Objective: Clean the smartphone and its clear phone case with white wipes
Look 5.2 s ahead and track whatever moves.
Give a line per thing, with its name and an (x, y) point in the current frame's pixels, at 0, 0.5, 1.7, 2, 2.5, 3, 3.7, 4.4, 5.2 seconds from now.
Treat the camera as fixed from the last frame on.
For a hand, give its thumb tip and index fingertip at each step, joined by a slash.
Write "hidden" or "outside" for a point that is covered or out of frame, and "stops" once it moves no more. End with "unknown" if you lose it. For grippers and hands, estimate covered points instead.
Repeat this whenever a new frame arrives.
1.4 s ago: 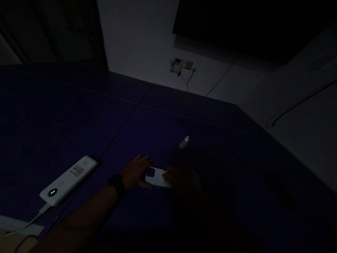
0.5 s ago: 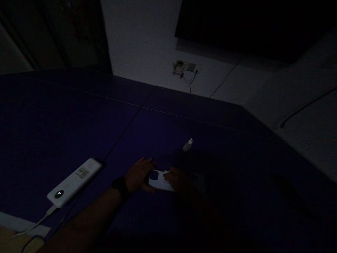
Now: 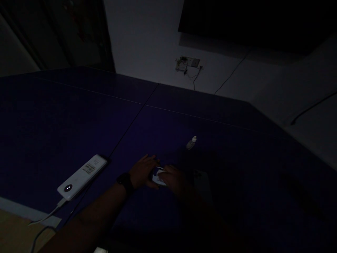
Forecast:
white wipe: (160, 176) (158, 174) (172, 176) (170, 182) (171, 176) (169, 171) (174, 177) (173, 185) (170, 179)
right hand: (160, 178)/(159, 181) (159, 180)/(157, 182) (172, 179)/(167, 180) (171, 185)/(167, 185) (169, 178)/(166, 180) (168, 175)/(165, 176) (176, 181)/(169, 182) (177, 186)/(169, 186) (173, 181)/(167, 179)

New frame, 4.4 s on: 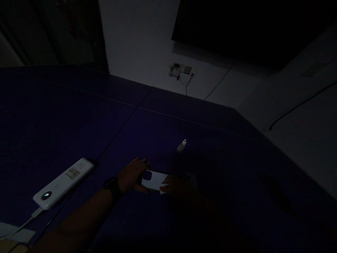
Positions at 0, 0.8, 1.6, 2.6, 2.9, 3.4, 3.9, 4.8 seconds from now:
clear phone case: (158, 181) (158, 181) (160, 181) (159, 191) stops
white wipe: (163, 188) (160, 182) hidden (158, 181) (158, 176) (155, 190) (156, 183) (159, 188)
left hand: (148, 195)/(151, 171) (148, 196)/(151, 171) (152, 204)/(152, 174) (150, 218)/(156, 163) (150, 218)/(156, 164) (150, 220)/(156, 164) (150, 218)/(157, 166) (149, 218)/(158, 166)

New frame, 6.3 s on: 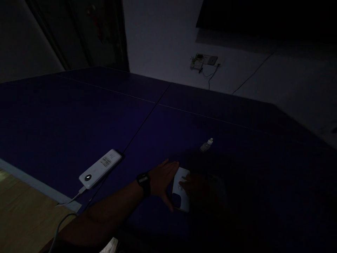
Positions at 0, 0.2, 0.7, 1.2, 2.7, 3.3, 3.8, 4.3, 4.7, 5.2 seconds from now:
white wipe: (182, 182) (184, 171) (185, 172) (186, 171) (184, 175) (185, 180) (181, 197) (181, 187) (180, 187) (178, 190)
right hand: (186, 185)/(179, 184) (187, 177)/(182, 177) (189, 180)/(183, 179) (189, 177)/(184, 177) (181, 187)/(181, 177) (183, 191)/(183, 180) (184, 200)/(184, 203) (181, 198)/(187, 202) (181, 195)/(186, 200) (181, 192)/(185, 197)

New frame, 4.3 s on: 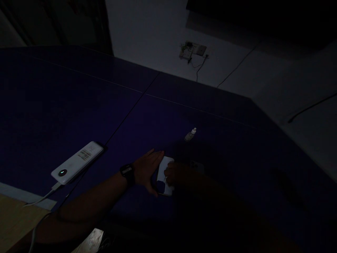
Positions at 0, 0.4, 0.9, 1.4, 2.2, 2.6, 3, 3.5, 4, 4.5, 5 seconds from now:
white wipe: (166, 175) (165, 175) (164, 178) (166, 160) (160, 175) (163, 180) (163, 174) (154, 168) (159, 162) (160, 165) (165, 168)
left hand: (158, 200)/(166, 154) (158, 200)/(166, 153) (158, 200)/(166, 154) (158, 200)/(166, 153) (158, 198)/(166, 153) (153, 184)/(160, 149) (156, 191)/(157, 162) (157, 187)/(156, 165) (156, 187)/(158, 165) stops
right hand: (166, 185)/(171, 187) (166, 182)/(170, 186) (166, 180)/(169, 183) (166, 165)/(165, 167) (160, 174)/(160, 178) (161, 182)/(163, 187) (157, 171)/(154, 172) (153, 172)/(154, 176) (159, 168)/(159, 172) (161, 170)/(159, 174) (166, 170)/(163, 172)

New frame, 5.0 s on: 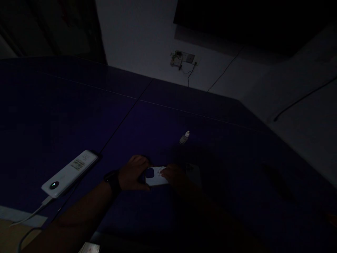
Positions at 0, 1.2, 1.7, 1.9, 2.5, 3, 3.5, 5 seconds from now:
clear phone case: (160, 176) (162, 175) (162, 176) (161, 174) (159, 171) (160, 181) (160, 185) (165, 181)
white wipe: (162, 172) (170, 169) (170, 171) (170, 172) (169, 174) (165, 175) (165, 174) (173, 182)
left hand: (152, 192)/(154, 170) (153, 192)/(153, 170) (153, 193)/(152, 172) (153, 192)/(152, 171) (151, 193)/(154, 166) (155, 223)/(164, 185) (153, 219)/(172, 169) (156, 221)/(168, 159)
right hand: (162, 175)/(159, 177) (171, 171)/(171, 175) unknown

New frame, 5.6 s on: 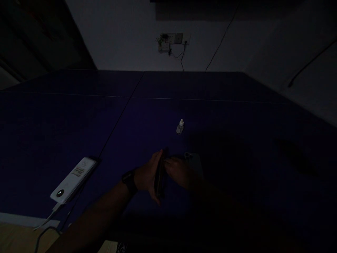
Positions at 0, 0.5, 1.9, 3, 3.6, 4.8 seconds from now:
white wipe: hidden hidden (164, 172) (173, 175) (172, 174) hidden
right hand: (166, 167)/(162, 168) (166, 167)/(163, 167) (165, 177)/(164, 180) (165, 167)/(164, 170) (165, 166)/(164, 169) unknown

